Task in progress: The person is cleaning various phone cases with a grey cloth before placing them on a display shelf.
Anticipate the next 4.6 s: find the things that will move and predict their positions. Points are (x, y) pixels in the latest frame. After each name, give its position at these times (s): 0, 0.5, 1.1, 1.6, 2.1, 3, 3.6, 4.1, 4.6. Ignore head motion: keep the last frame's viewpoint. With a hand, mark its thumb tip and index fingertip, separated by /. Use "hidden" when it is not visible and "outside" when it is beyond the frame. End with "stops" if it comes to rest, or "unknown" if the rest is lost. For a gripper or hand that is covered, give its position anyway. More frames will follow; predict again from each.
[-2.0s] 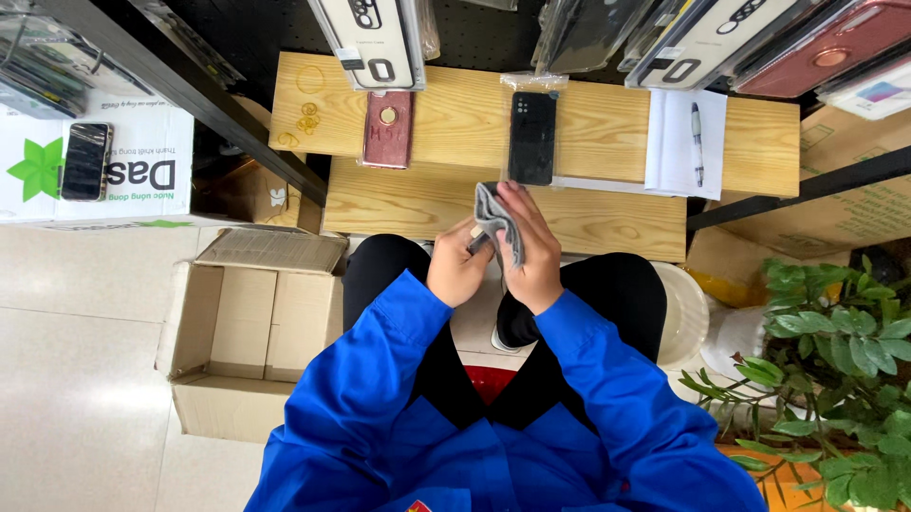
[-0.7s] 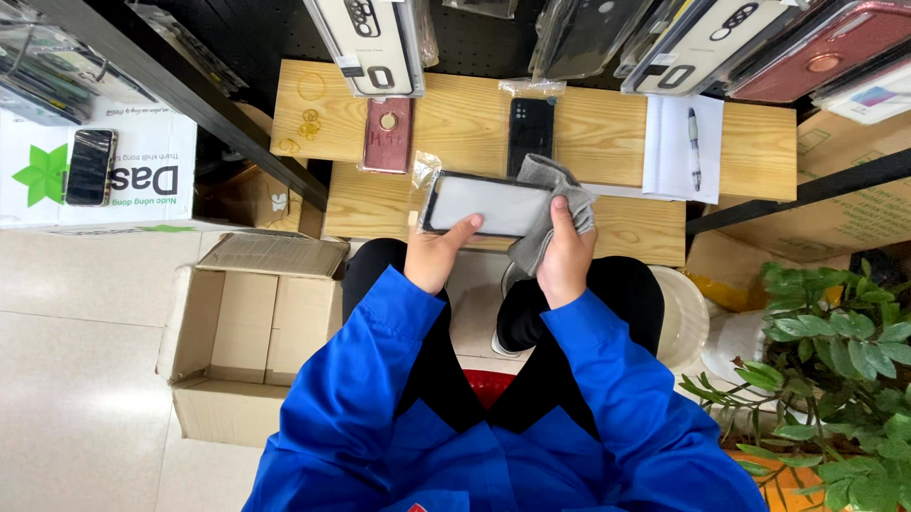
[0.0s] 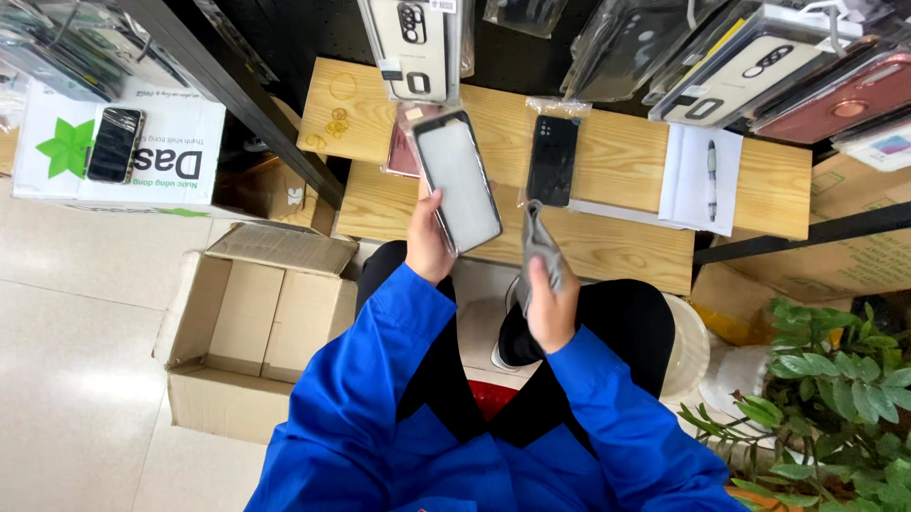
grey cleaning cloth: (541, 249) (515, 216) (587, 209) (499, 232) (567, 236) (467, 266) (576, 212) (615, 213) (602, 214)
plaid phone case in clear wrapper: (455, 181) (499, 256) (499, 231) (498, 211) (526, 287) (476, 215) (502, 221) (494, 233) (506, 227)
left hand: (441, 191)/(434, 152) (493, 215)/(521, 219) (472, 207)/(513, 202) (471, 202)/(497, 203) (532, 273)/(555, 242) (458, 213)/(487, 210) (491, 231)/(461, 180) (483, 231)/(479, 194) (494, 239)/(482, 208)
right hand: (534, 255)/(534, 236) (500, 239)/(509, 192) (617, 176)/(609, 184) (471, 268)/(475, 224) (585, 233)/(557, 207) (460, 299)/(454, 258) (625, 199)/(602, 186) (671, 201)/(644, 194) (656, 197)/(628, 192)

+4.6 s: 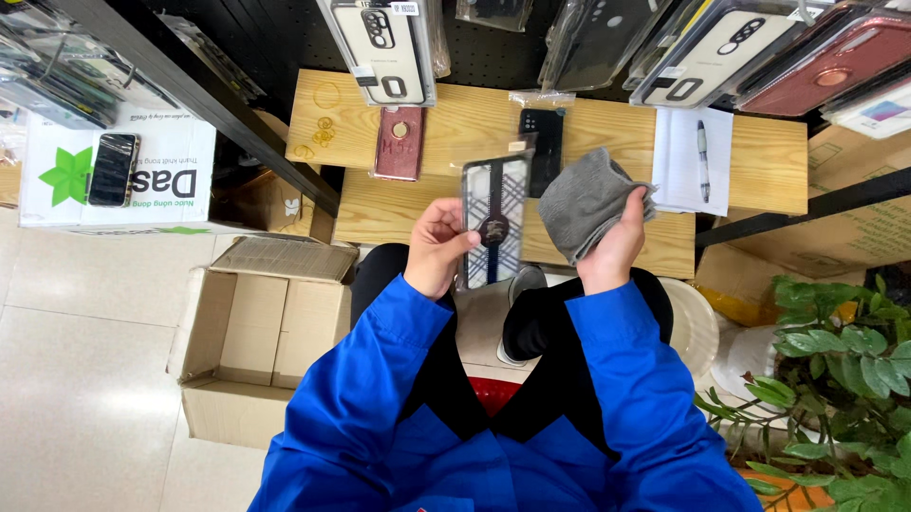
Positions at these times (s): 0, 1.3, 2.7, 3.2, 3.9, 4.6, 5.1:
grey cleaning cloth: (588, 202) (597, 202) (617, 207) (613, 202) (612, 208) (589, 201) (507, 215)
plaid phone case in clear wrapper: (492, 222) (495, 231) (544, 149) (547, 140) stops
left hand: (481, 235)/(467, 204) (469, 220)/(458, 191) (525, 151)/(522, 126) (529, 148)/(513, 112) (546, 186)/(549, 152) (528, 178)/(530, 159) (485, 200)/(475, 204)
right hand: (639, 181)/(613, 178) (645, 180)/(618, 174) (653, 182)/(643, 180) (649, 176)/(641, 176) (654, 186)/(643, 186) (642, 185)/(623, 171) (541, 206)/(536, 205)

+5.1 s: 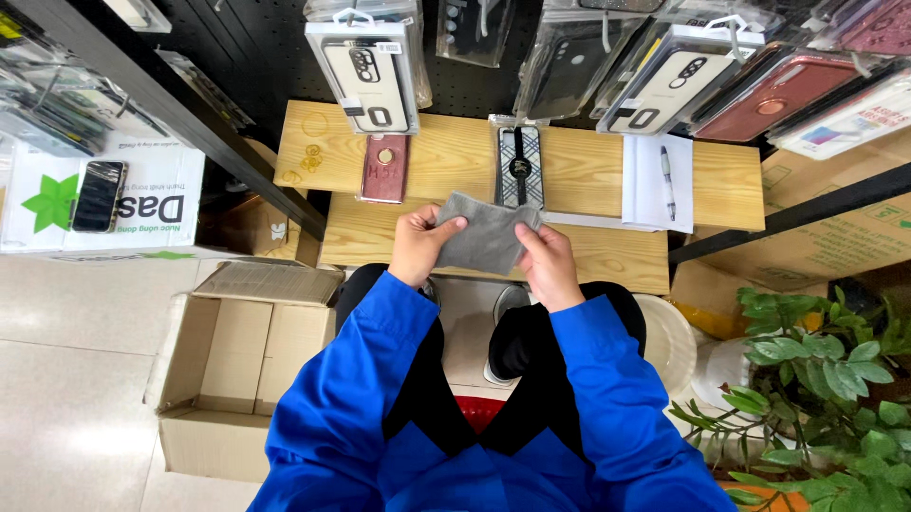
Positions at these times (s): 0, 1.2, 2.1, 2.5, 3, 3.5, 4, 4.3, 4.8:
grey cleaning cloth: (485, 235) (536, 217) (508, 216) (546, 220) (460, 242) (540, 219) (482, 255) (537, 222) (441, 281)
pink ring-holder phone case in clear wrapper: (384, 166) (477, 204) (494, 270) (488, 250) (467, 206) (491, 257) (449, 227) (487, 262) (429, 216)
left hand: (464, 221)/(455, 224) (477, 253)/(464, 225) (505, 299)/(503, 240) (471, 291)/(473, 219) (411, 230)/(446, 201) (492, 283)/(482, 229) (455, 232)/(438, 197) (491, 264)/(481, 221) (386, 211)/(417, 185)
right hand: (518, 225)/(512, 224) (517, 232)/(537, 212) (505, 245)/(502, 210) (568, 219)/(550, 208) (446, 286)/(435, 246) (560, 213)/(547, 206) (480, 267)/(480, 232) (546, 226)/(536, 209) (430, 316)/(422, 280)

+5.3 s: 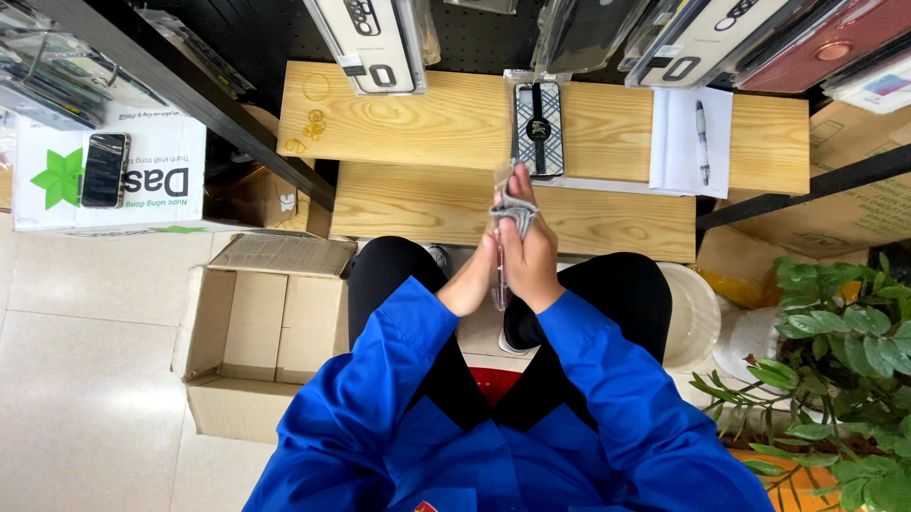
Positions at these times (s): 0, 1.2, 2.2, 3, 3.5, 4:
grey cleaning cloth: (514, 213) (531, 228) (486, 221) (503, 229) (530, 212) (490, 224)
pink ring-holder phone case in clear wrapper: (501, 256) (466, 179) (476, 167) (489, 201) (497, 222) hidden
left hand: (498, 215)/(513, 190) (488, 204)/(490, 190) (427, 182)/(447, 144) (506, 242)/(504, 233) (513, 227)/(521, 212) (502, 228)/(507, 222)
right hand: (509, 217)/(514, 178) (549, 211)/(534, 203) (453, 262)/(445, 227) (469, 274)/(458, 231) (540, 212)/(532, 208) (472, 263)/(460, 211)

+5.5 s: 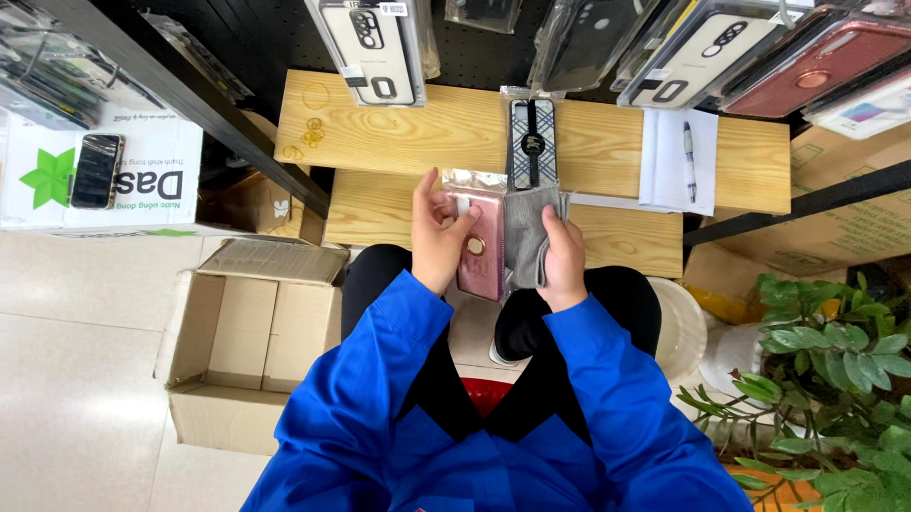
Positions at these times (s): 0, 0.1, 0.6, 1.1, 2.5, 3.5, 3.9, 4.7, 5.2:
grey cleaning cloth: (531, 235) (527, 233) (549, 219) (478, 238) (474, 236) (514, 238) (503, 243) (538, 215) (512, 222)
pink ring-holder phone case in clear wrapper: (478, 243) (476, 251) (459, 224) (482, 212) (473, 204) (433, 196) (453, 201) (453, 204) (446, 199)
left hand: (473, 209)/(431, 174) (469, 209)/(450, 196) (441, 190)/(457, 178) (439, 200)/(496, 202) (437, 203)/(470, 185) (411, 185)/(410, 170) (446, 193)/(437, 166) (446, 191)/(439, 165) (440, 193)/(433, 170)
right hand: (548, 203)/(531, 209) (546, 206)/(530, 209) (545, 220)/(545, 218) (443, 286)/(440, 240) (447, 280)/(443, 234) (520, 239)/(506, 219) (495, 249)/(494, 214) (585, 193)/(556, 187) (508, 230)/(498, 221)

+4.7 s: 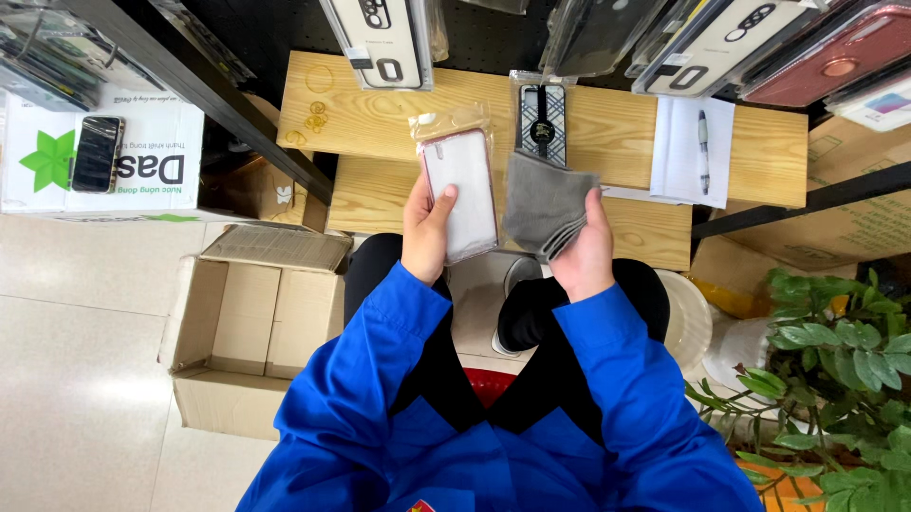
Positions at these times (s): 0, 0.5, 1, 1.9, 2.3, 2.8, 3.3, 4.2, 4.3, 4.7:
grey cleaning cloth: (547, 206) (520, 213) (547, 200) (551, 195) (541, 194) (499, 221) (491, 237) (530, 213) (542, 210) (482, 242)
pink ring-holder phone case in clear wrapper: (460, 193) (452, 188) (500, 222) (499, 225) (494, 236) hidden hidden (499, 235) (503, 241) hidden
left hand: (452, 180)/(446, 154) (446, 183)/(440, 159) (507, 217)/(500, 206) (509, 223)/(508, 193) (509, 221)/(507, 191) (501, 233)/(513, 215) (499, 238)/(515, 233) (524, 242)/(533, 216) (521, 237)/(528, 206) (510, 228)/(517, 205)
right hand: (595, 184)/(565, 177) (516, 221)/(506, 211) (526, 221)/(526, 200) (540, 212)/(533, 201) (540, 209)/(530, 200) (481, 247)/(477, 226) (472, 258)/(465, 237) (529, 214)/(520, 201) (556, 210)/(540, 209) (469, 274)/(454, 242)

